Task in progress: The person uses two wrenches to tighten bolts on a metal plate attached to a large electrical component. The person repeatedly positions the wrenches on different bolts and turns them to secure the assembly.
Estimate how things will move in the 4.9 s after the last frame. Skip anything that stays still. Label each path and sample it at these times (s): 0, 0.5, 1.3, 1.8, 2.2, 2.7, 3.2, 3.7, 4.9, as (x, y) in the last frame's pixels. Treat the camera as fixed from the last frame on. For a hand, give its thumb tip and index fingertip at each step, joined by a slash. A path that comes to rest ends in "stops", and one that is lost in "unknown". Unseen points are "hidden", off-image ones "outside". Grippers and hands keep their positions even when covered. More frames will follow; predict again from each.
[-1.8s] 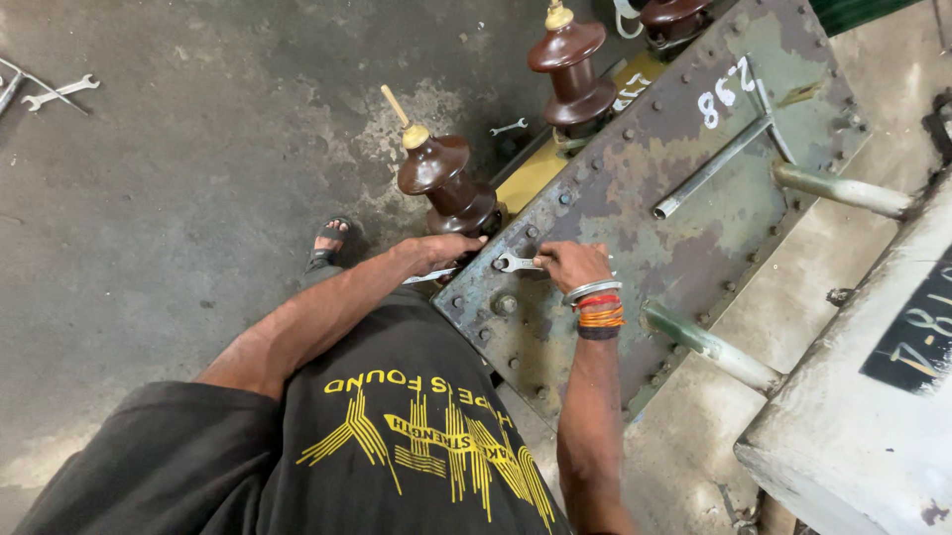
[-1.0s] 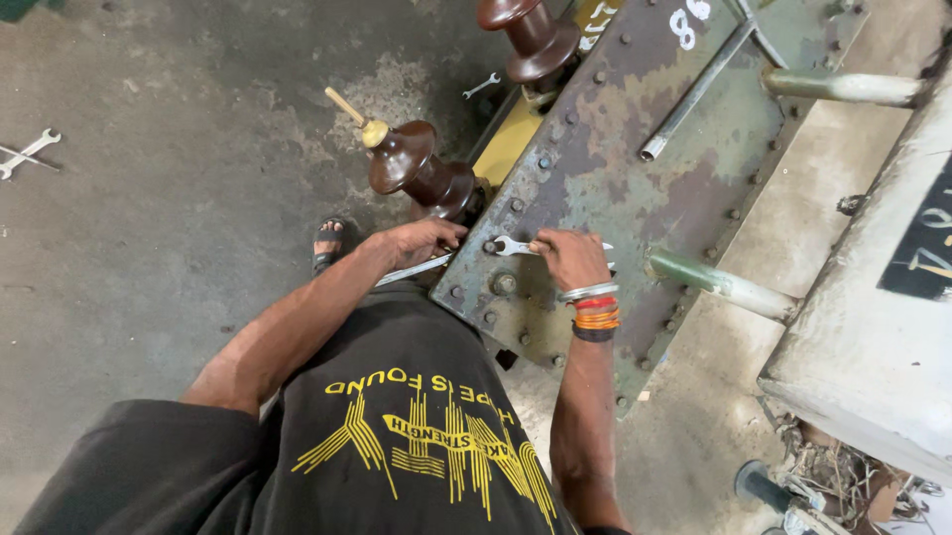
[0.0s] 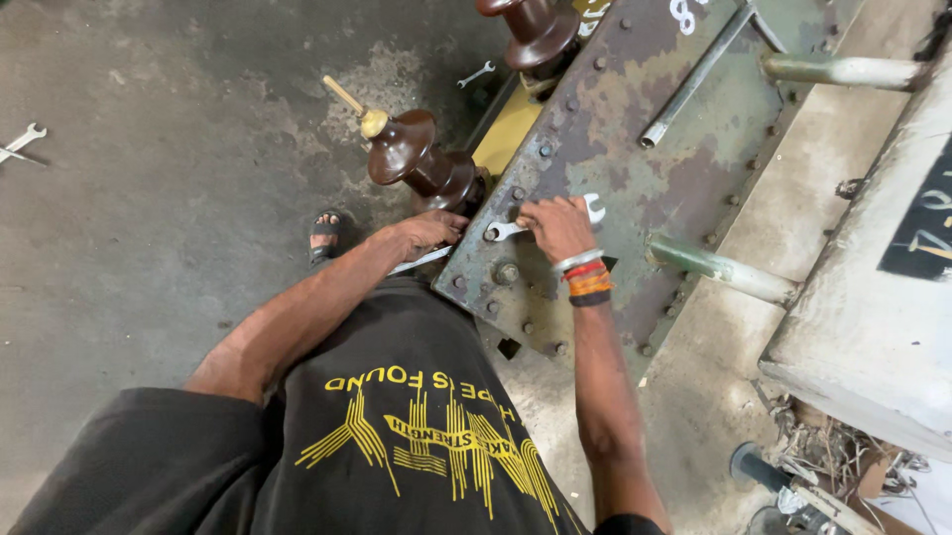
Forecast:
silver open-end wrench: (544, 221) (519, 271) (531, 195) (527, 274) (451, 248) (550, 191) (510, 260) (476, 155) (444, 166)
long silver ring wrench: (421, 260) (423, 262) (419, 264) (417, 265) (421, 256) (426, 245) (434, 239) (425, 252) (419, 260)
dark hex bolt: (492, 233) (494, 238) (495, 230) (495, 237) (496, 224) (497, 211) (489, 224) hidden hidden
left hand: (461, 247)/(483, 234) (456, 246)/(470, 228) (459, 249)/(482, 228) (457, 251)/(480, 230) (458, 239)/(477, 217) (466, 206)/(479, 200) (482, 216)/(476, 207) (463, 222)/(469, 222) (460, 221)/(469, 224)
right hand: (523, 219)/(523, 219) (518, 299)/(521, 251) (550, 133)/(566, 127) (539, 308)/(549, 283) (425, 261)/(424, 250) (575, 153)/(588, 160) (491, 267)/(499, 254) (467, 115)/(480, 96) (424, 107)/(432, 109)

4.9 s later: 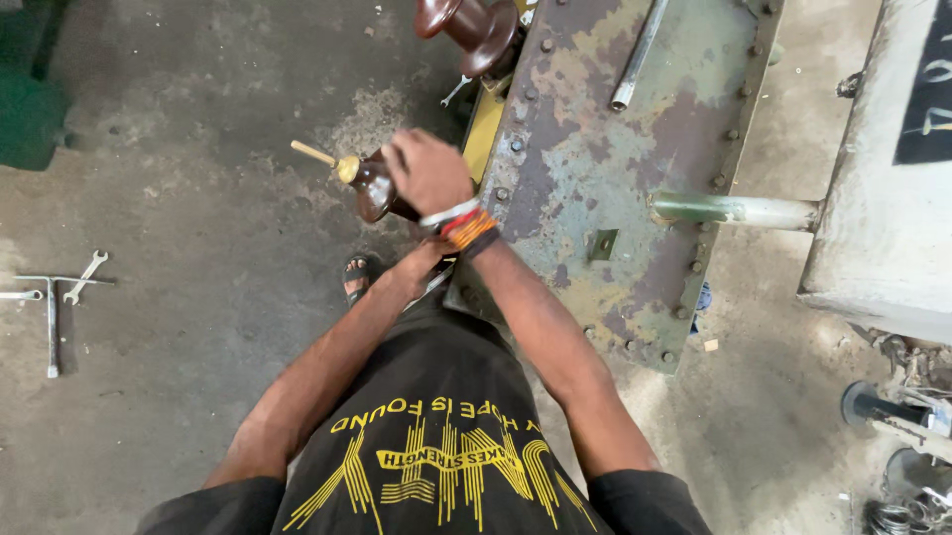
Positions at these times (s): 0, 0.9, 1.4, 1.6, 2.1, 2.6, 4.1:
silver open-end wrench: (419, 193) (448, 266) (539, 226) (524, 272) (438, 251) (526, 206) (475, 304)
long silver ring wrench: (433, 284) (435, 283) (435, 282) (430, 285) (434, 282) (438, 280) (413, 296)
right hand: (384, 146)/(394, 145) (406, 285)/(409, 272) (571, 189)/(578, 185) (542, 294)/(548, 273) (369, 261)/(374, 249) (549, 155)/(562, 159) (469, 315)/(463, 322)

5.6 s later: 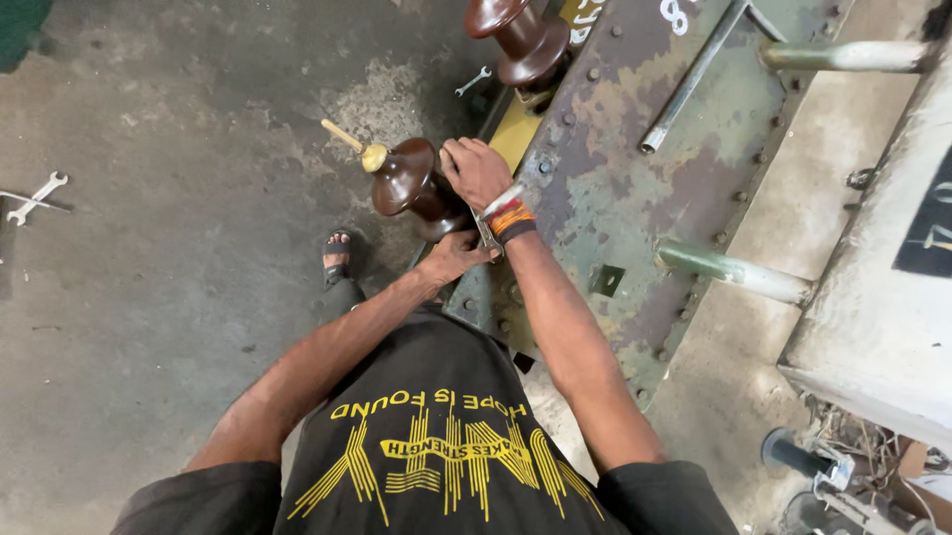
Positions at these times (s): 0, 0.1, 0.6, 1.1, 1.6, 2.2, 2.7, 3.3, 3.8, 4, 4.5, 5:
silver open-end wrench: (478, 217) (484, 218) (528, 219) (522, 302) (494, 317) (458, 312) (453, 308) (436, 289) (429, 271) (432, 267) (425, 266) (439, 256)
long silver ring wrench: hidden hidden hidden hidden hidden (386, 308) (415, 309) (413, 319) (412, 328) (418, 326) hidden hidden
dark hex bolt: hidden hidden (496, 254) (498, 261) (494, 262) (489, 268) (489, 268) (489, 258) (485, 273) (487, 269) (485, 276) (491, 265)
left hand: (500, 250)/(492, 242) (499, 251)/(486, 246) (496, 256)/(487, 249) (494, 255)/(485, 248) (493, 267)/(489, 254) (488, 277)/(489, 257) (369, 330)/(392, 309) (368, 341)/(389, 324) (372, 340)/(368, 358) (375, 331)/(372, 354) (406, 355)/(413, 366) (440, 340)/(448, 340)
right hand: (436, 147)/(446, 148) (444, 146)/(456, 150) (551, 154)/(563, 157) (539, 320)/(545, 332) (499, 321)/(489, 349) (465, 320)/(438, 333) (454, 315)/(420, 336) (431, 275)/(411, 263) (427, 245)/(412, 233) (427, 236)/(412, 220) (412, 235)/(402, 225) (412, 216)/(402, 207)

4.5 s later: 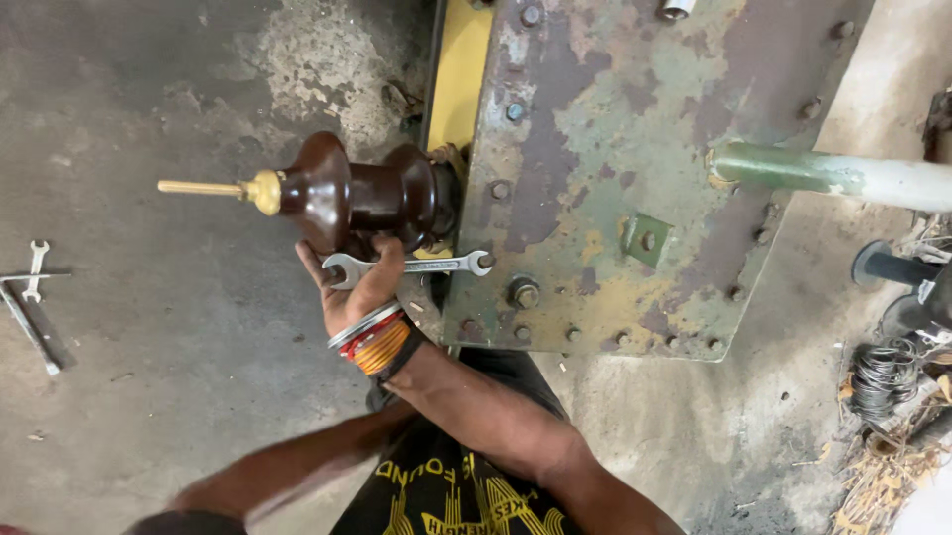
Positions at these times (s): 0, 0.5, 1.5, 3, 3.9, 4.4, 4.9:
silver open-end wrench: (409, 266) (416, 264) (506, 307) (562, 286) (548, 258) (549, 231) (549, 234)
long silver ring wrench: hidden hidden (400, 321) (393, 286) (406, 305) stops
dark hex bolt: (485, 262) (492, 263) (501, 273) (491, 267) stops
left hand: (433, 339)/(445, 347) (463, 317)/(473, 311) (436, 284)/(446, 237) (459, 208)/(471, 217) (447, 201)/(470, 202) (443, 195)/(463, 206) (443, 232)/(460, 216)
right hand: (377, 235)/(362, 224) (359, 228)/(341, 223) (517, 327)/(501, 344) (588, 301)/(583, 296) (559, 259)/(561, 247) (559, 229)/(551, 221) (542, 231)/(547, 222)

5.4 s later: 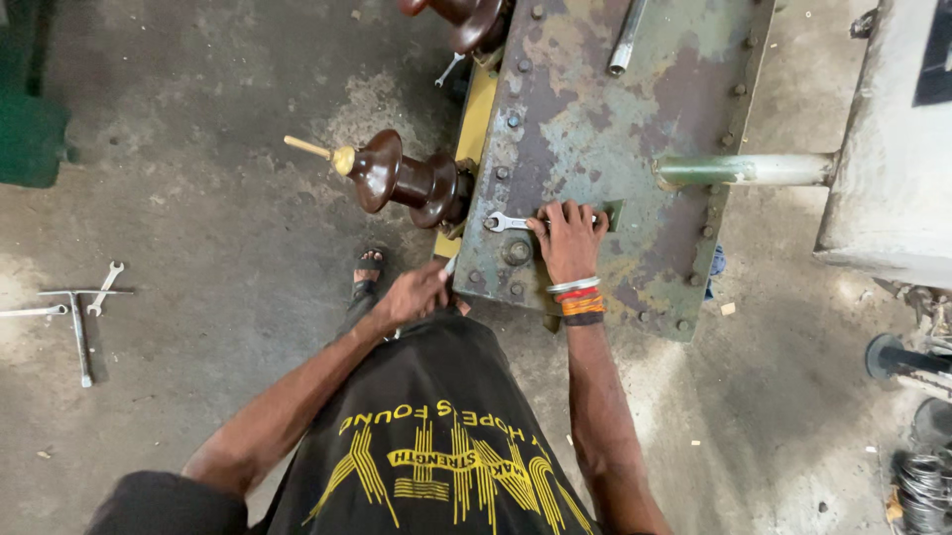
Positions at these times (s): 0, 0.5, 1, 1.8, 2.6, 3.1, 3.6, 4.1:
silver open-end wrench: (541, 223) (540, 220) (540, 202) (539, 209) (542, 221) stops
long silver ring wrench: (433, 285) (435, 294) (443, 281) (446, 285) (425, 252) (425, 264) (425, 282) (433, 292)
left hand: (441, 276)/(447, 271) (427, 296)/(443, 310) (439, 297)/(441, 301) (457, 276)/(455, 236) (445, 242)/(458, 214) (459, 247)/(476, 217) (464, 232)/(487, 217) (447, 255)/(466, 252)
right hand: (528, 219)/(547, 214) (531, 217)/(551, 212) (537, 200)/(558, 199) (531, 206)/(550, 198) stops

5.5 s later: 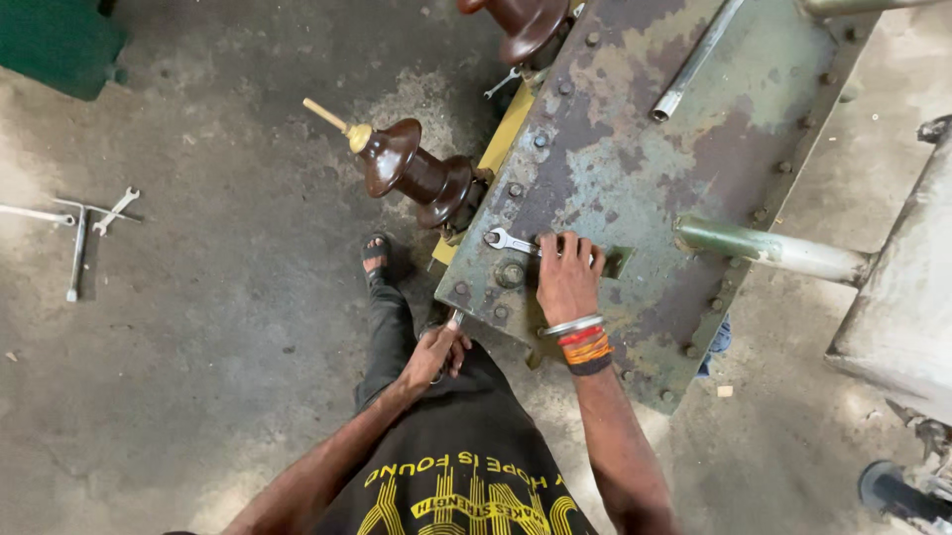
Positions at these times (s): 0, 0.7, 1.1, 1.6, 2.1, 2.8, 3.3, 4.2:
silver open-end wrench: (541, 251) (544, 255) (541, 275) (486, 269) (465, 261) (457, 272) (462, 261) (449, 252)
long silver ring wrench: (451, 327) (313, 287) (147, 224) (29, 56) (140, 17) (322, 36) (406, 109) (421, 162)
left hand: (450, 322)/(465, 347) (308, 312)/(310, 320) (146, 234)/(158, 260) (23, 19)/(95, 16) (181, 4)/(235, 26) (358, 71)/(384, 104) (446, 152)/(461, 176) (463, 207)/(456, 215)
right hand: (552, 263)/(546, 240) (552, 270)/(555, 240) (534, 287)/(549, 274) (489, 269)/(478, 268) (467, 265)/(453, 266) (458, 273)/(442, 284) (463, 261)/(465, 283) (452, 255)/(449, 270)

